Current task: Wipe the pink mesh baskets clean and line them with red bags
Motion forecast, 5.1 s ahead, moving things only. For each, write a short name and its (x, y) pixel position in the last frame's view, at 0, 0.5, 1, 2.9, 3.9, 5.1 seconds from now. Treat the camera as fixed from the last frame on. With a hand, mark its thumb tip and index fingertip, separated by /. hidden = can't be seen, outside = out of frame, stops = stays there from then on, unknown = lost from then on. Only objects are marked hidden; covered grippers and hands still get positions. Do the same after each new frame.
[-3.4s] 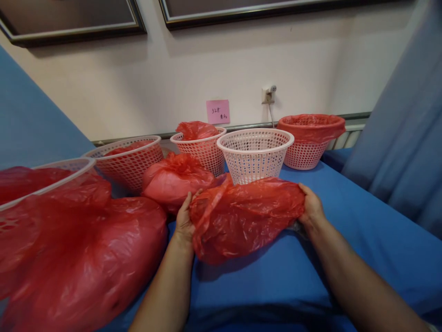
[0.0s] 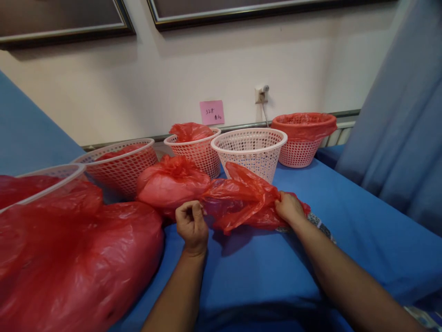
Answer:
empty red plastic bag liner: (243, 199) (246, 201) (236, 214) (214, 19) (245, 123) (244, 143)
pink mesh basket: (250, 152) (250, 152) (250, 152) (250, 152) (260, 148) (249, 165)
left hand: (196, 206)/(197, 209) (221, 215)/(224, 210) (154, 236)/(142, 241) outside (240, 102)/(237, 103) (224, 164)/(226, 165)
right hand: (277, 201)/(275, 198) (278, 192)/(276, 187) (283, 192)/(281, 191) (273, 194)/(268, 196) (299, 158)/(297, 146) (286, 153)/(280, 155)

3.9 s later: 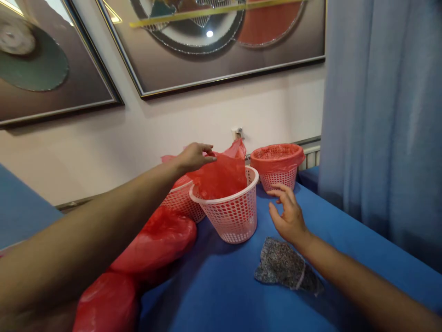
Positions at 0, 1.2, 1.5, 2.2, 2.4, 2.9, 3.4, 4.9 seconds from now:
empty red plastic bag liner: (221, 173) (223, 191) (223, 191) (225, 192) (223, 191) (223, 196) (227, 193) (232, 191)
pink mesh basket: (229, 207) (230, 213) (230, 214) (231, 221) (230, 223) (230, 227) (236, 224) (237, 220)
left hand: (214, 157)/(212, 157) (205, 216)/(208, 216) (210, 213)/(212, 216) (193, 193)/(190, 195) (190, 195)/(190, 189) (191, 216)/(190, 201) (208, 214)/(207, 213) (192, 191)/(192, 193)
right hand: (272, 203)/(268, 193) (264, 195)/(259, 197) (247, 206)/(235, 201) (260, 202)/(251, 205) (263, 197)/(254, 198) (239, 218)/(227, 205) (261, 194)/(257, 199) (251, 204)/(253, 207)

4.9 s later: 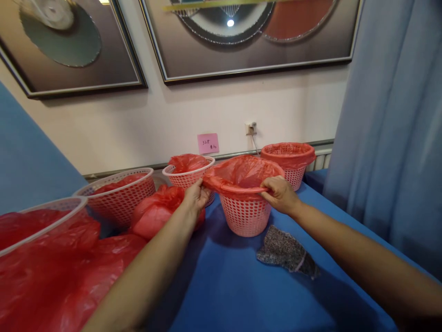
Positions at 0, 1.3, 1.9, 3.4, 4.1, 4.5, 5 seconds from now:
left hand: (206, 174)/(206, 175) (205, 191)/(201, 187) (218, 193)/(219, 192) (216, 195)/(212, 195) (222, 203)/(218, 205) (211, 181)/(215, 188) (211, 184)/(207, 191)
right hand: (261, 190)/(263, 193) (257, 193)/(249, 188) (266, 191)/(257, 189) (267, 193)/(259, 184) (251, 198)/(244, 191) (246, 201)/(240, 193) (239, 206)/(235, 202)

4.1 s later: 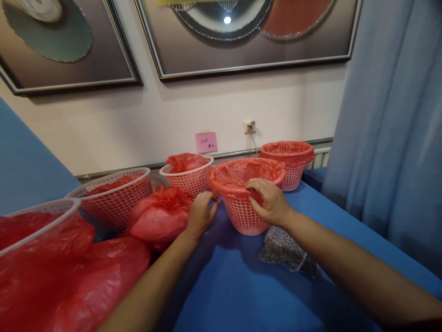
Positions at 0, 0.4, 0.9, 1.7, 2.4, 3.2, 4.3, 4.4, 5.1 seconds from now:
left hand: (222, 204)/(218, 205) (211, 181)/(215, 188) (211, 184)/(207, 191) (206, 180)/(204, 185) unknown
right hand: (253, 198)/(245, 191) (247, 201)/(241, 193) (240, 206)/(235, 202) (242, 211)/(235, 206) (243, 211)/(238, 204) (254, 219)/(248, 218) (263, 196)/(257, 178) (262, 197)/(256, 180) (260, 194)/(258, 183)

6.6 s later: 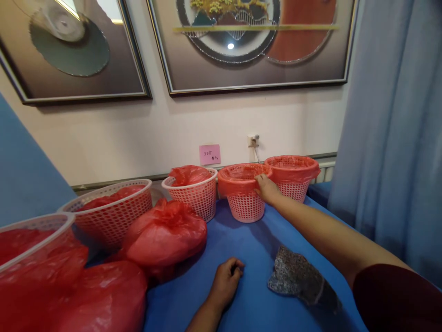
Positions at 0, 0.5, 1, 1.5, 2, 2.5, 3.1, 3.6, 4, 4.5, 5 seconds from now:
pink mesh basket: (193, 195) (193, 195) (193, 195) (193, 195) (193, 195) (198, 197) (193, 190) (176, 168) (208, 169) (267, 229) (260, 238)
small filled red plastic bag: (190, 176) (190, 176) (190, 176) (190, 176) (190, 176) (192, 177) (183, 172) (163, 152) (189, 161) (264, 222) (242, 212)
left hand: (240, 270)/(244, 268) (239, 271)/(244, 268) (239, 272)/(245, 269) (241, 277)/(249, 272) (235, 265)/(241, 253) (196, 194)/(195, 183) (184, 190)/(182, 188) (170, 175)/(168, 175) (184, 196)/(182, 198) (248, 261)/(258, 259) (250, 257)/(261, 238)
right hand: (256, 189)/(255, 181) (256, 185)/(255, 177) (258, 182)/(255, 174) (252, 217)/(250, 198) (252, 268)/(245, 258) (249, 268)/(242, 262) (248, 267)/(242, 263) (249, 267)/(243, 263) (254, 253)/(248, 244) (286, 201)/(281, 183) (241, 195)/(236, 195)

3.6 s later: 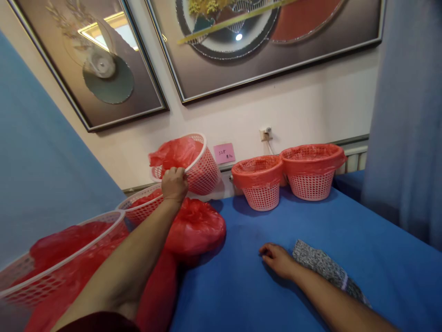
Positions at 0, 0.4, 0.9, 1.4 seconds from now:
pink mesh basket: (190, 169) (209, 169) (267, 224) (259, 232)
small filled red plastic bag: (178, 156) (194, 164) (264, 218) (248, 207)
left hand: (186, 175)/(184, 175) (191, 195)/(190, 197) (249, 253)/(260, 252) (252, 249)/(262, 232)
right hand: (265, 257)/(258, 253) (268, 244)/(262, 236) (282, 197)/(276, 180) (247, 191)/(242, 191)

